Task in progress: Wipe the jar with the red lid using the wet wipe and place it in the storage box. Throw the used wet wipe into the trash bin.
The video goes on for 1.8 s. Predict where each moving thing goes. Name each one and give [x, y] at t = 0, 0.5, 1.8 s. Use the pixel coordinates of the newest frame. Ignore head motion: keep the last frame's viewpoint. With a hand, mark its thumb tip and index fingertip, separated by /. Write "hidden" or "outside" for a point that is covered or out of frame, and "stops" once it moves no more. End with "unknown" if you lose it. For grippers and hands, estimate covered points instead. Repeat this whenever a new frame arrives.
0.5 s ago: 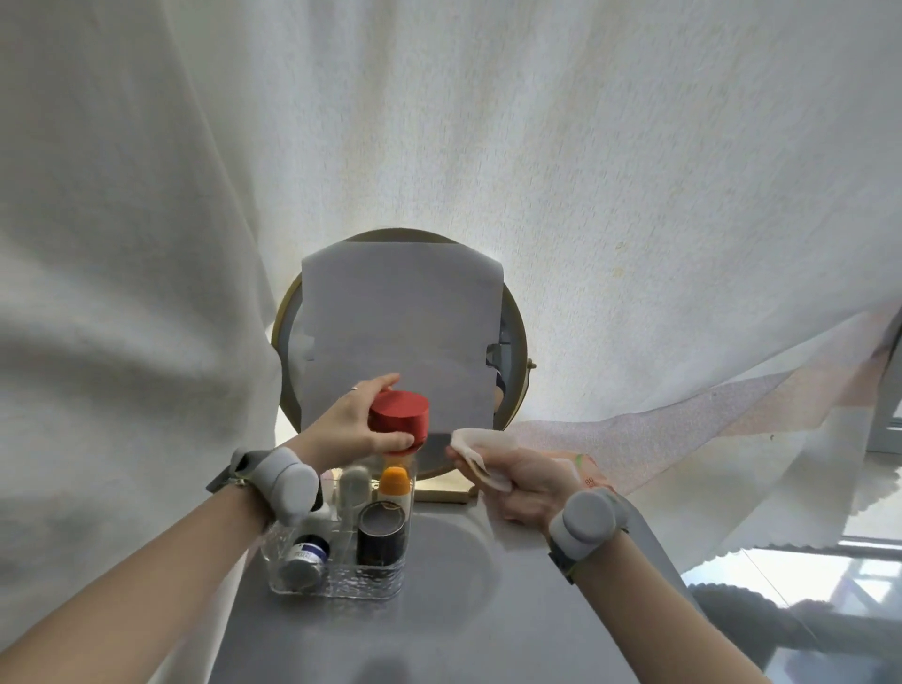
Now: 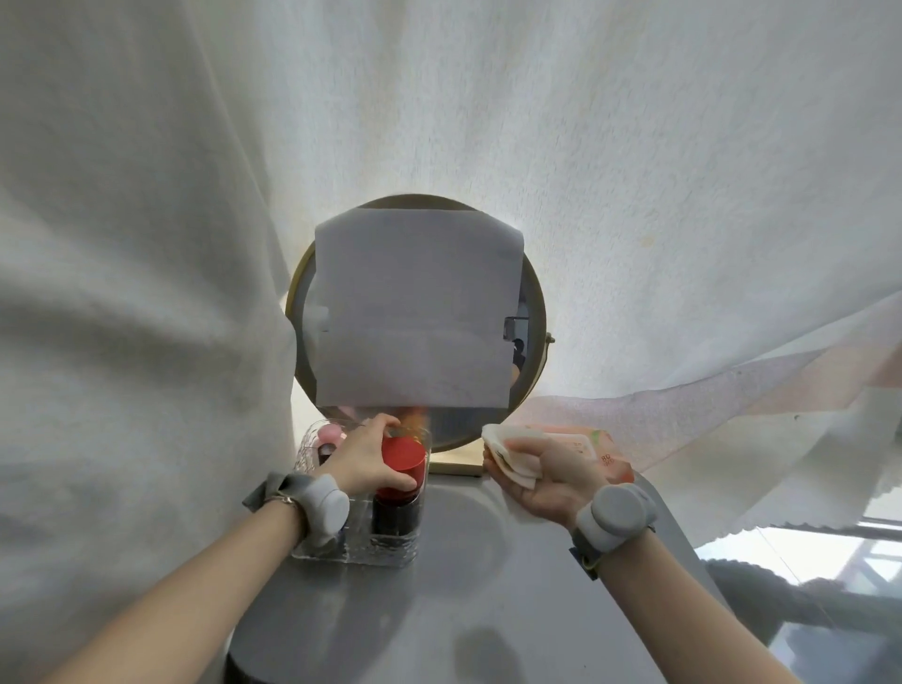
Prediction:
red jar lid: [403, 460] [405, 460] [242, 599]
white wet wipe: [510, 453] [515, 467] outside
left hand: [417, 484]/[400, 422] [421, 484]/[400, 427] outside
right hand: [495, 447]/[496, 440] [500, 459]/[500, 447] outside

